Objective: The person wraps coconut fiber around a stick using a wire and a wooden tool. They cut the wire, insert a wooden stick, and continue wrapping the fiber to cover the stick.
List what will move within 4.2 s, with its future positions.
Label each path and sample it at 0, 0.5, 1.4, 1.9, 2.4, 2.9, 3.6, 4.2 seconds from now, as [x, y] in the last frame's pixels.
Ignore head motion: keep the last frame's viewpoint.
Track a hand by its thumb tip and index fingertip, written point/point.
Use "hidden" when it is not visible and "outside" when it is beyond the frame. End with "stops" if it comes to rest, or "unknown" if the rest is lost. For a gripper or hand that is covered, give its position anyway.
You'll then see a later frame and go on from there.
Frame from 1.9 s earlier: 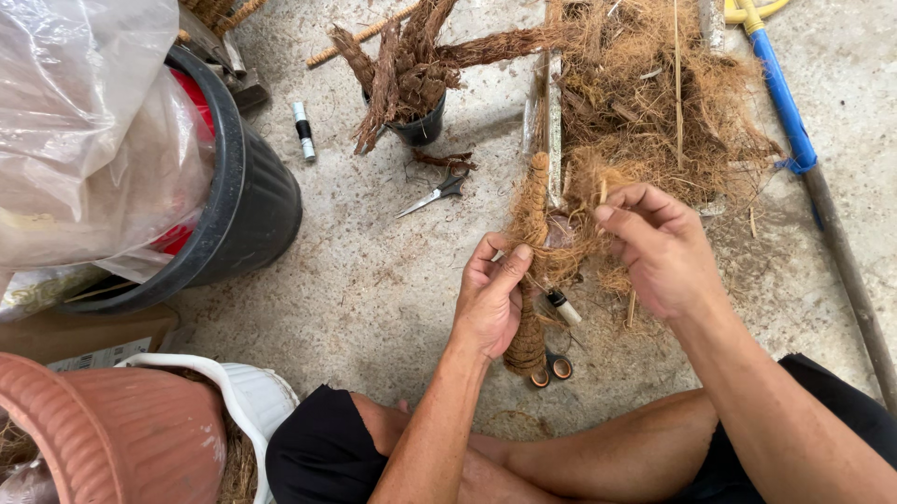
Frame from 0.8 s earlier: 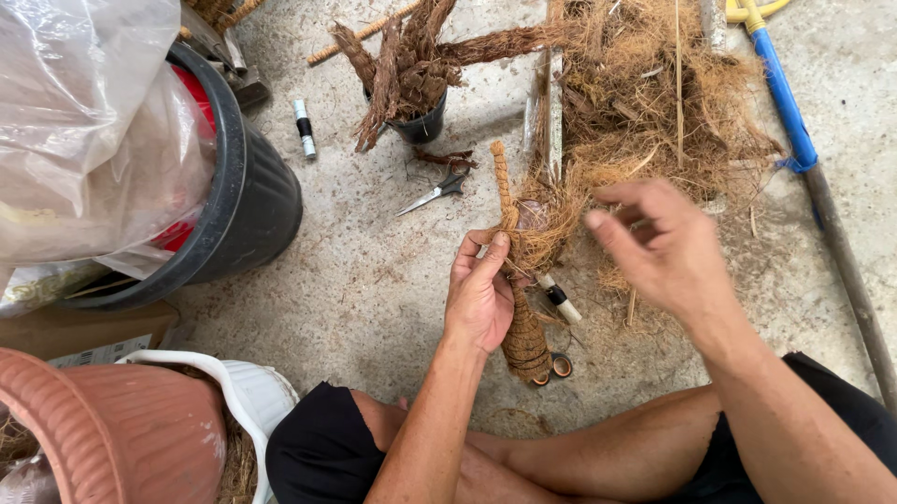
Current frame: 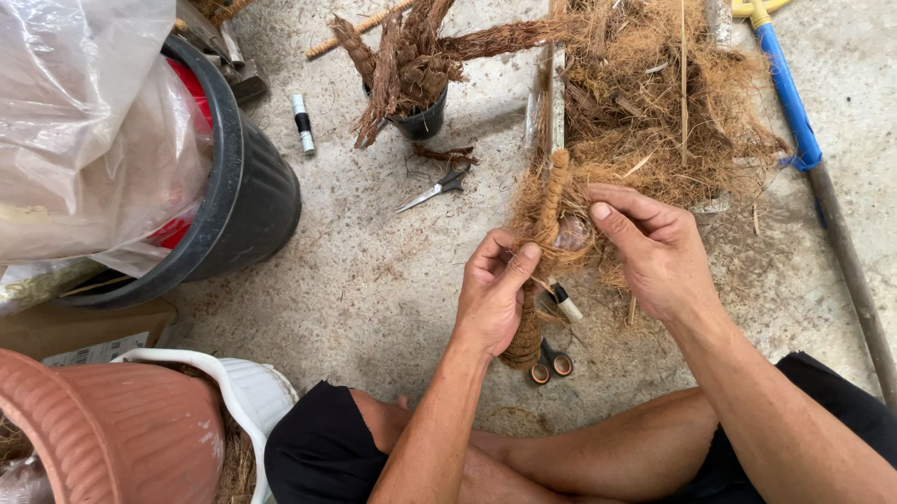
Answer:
coconut-fiber-wrapped stick frame with small cup: [541, 255] [565, 254] [583, 268] [575, 261] [576, 254] [536, 261] [509, 257] [509, 250]
dark strip of coconut husk: hidden hidden hidden hidden hidden hidden [577, 223] [557, 286]
left hand: [532, 248]/[525, 250] [560, 268]/[557, 261] [570, 287]/[561, 274] [565, 276]/[542, 220] [558, 266]/[551, 234] [516, 253]/[523, 235] [478, 235]/[485, 226] [484, 238]/[485, 232]
right hand: [598, 211]/[588, 194] [611, 244]/[596, 246] [629, 276]/[587, 263] [571, 298]/[556, 222] [568, 291]/[596, 164] [669, 192]/[630, 148] [570, 245]/[560, 214] [546, 250]/[552, 243]

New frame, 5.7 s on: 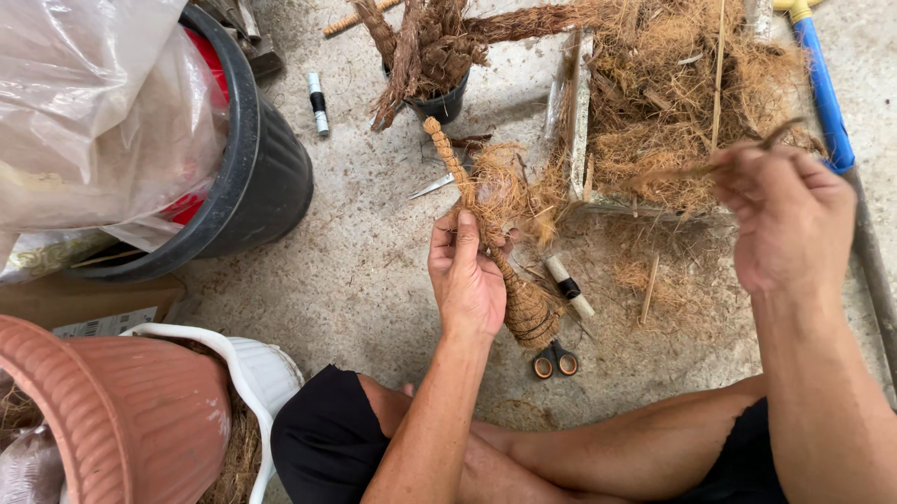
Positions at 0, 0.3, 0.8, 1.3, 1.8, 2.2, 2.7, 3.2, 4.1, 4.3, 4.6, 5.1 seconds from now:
coconut-fiber-wrapped stick frame with small cup: [496, 238] [512, 238] [533, 241] [540, 241] [547, 237] [537, 240] [529, 249] [533, 249] [540, 239] [540, 237] [542, 235] [546, 229]
left hand: [464, 218]/[466, 214] [483, 221]/[486, 216] [511, 229]/[510, 222] [521, 233]/[520, 229] [532, 239]/[527, 233] [515, 232]/[515, 226] [496, 229]/[499, 226] [505, 229]/[513, 218] [519, 236]/[509, 231] [519, 236]/[517, 231] [524, 233]/[524, 228] [550, 245]/[529, 225]
right hand: [743, 156]/[738, 161] [671, 176]/[678, 147] [564, 248]/[569, 239] [561, 260]/[560, 247] [562, 252]/[576, 250] [553, 264]/[555, 247] [555, 254]/[569, 232] [565, 245]/[571, 229] [554, 256]/[570, 244] [554, 260]/[561, 239] [553, 254]/[568, 238] [580, 251]/[572, 234]

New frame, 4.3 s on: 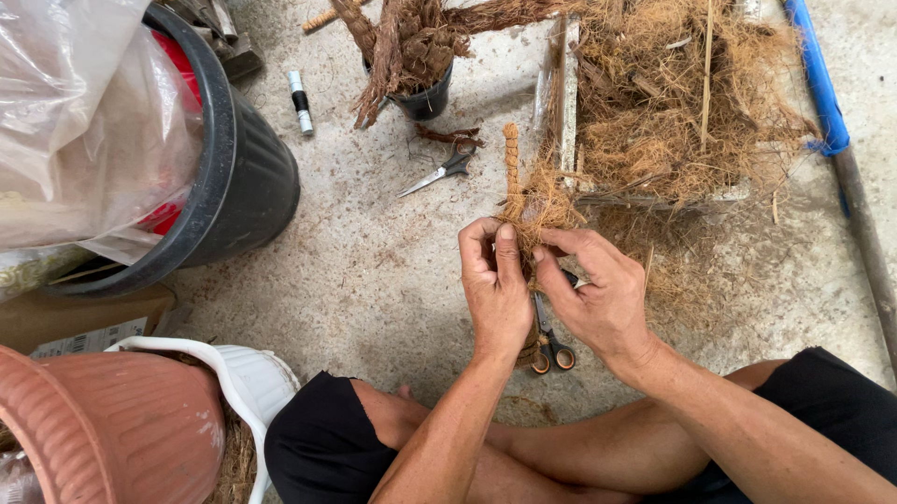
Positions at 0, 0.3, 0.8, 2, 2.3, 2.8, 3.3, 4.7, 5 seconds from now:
left hand: [506, 232]/[504, 226] [510, 229]/[510, 223] [537, 240]/[515, 220] [552, 254]/[534, 240] [541, 247]/[522, 235] [525, 239]/[509, 228] [522, 237]/[508, 228] [536, 248]/[514, 231] [527, 241]/[498, 229]
right hand: [541, 255]/[548, 233] [541, 250]/[554, 232] [567, 245]/[558, 228] [598, 238]/[591, 218] [600, 228]/[595, 205] [560, 253]/[572, 216] [555, 249]/[553, 230] [557, 257]/[550, 234] [579, 243]/[578, 219]

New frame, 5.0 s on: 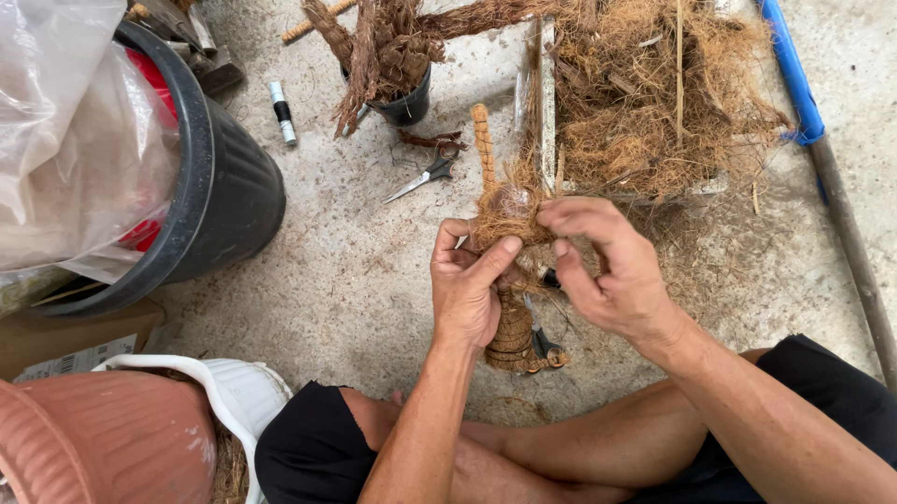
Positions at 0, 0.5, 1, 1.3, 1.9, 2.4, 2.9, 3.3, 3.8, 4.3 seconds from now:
left hand: [510, 242]/[481, 232] [510, 244]/[484, 234] [505, 239]/[487, 232] [512, 243]/[492, 234] [532, 258]/[501, 232] [537, 249]/[506, 238] [506, 240]/[482, 228] [511, 242]/[486, 231] [495, 239]/[476, 226] [488, 238]/[468, 226]
right hand: [560, 243]/[557, 220] [564, 229]/[559, 195] [542, 255]/[535, 234] [539, 254]/[546, 234] [547, 256]/[530, 235] [548, 246]/[574, 184] [551, 240]/[549, 222] [579, 235]/[566, 223] [580, 232]/[577, 226] [584, 229]/[580, 227]

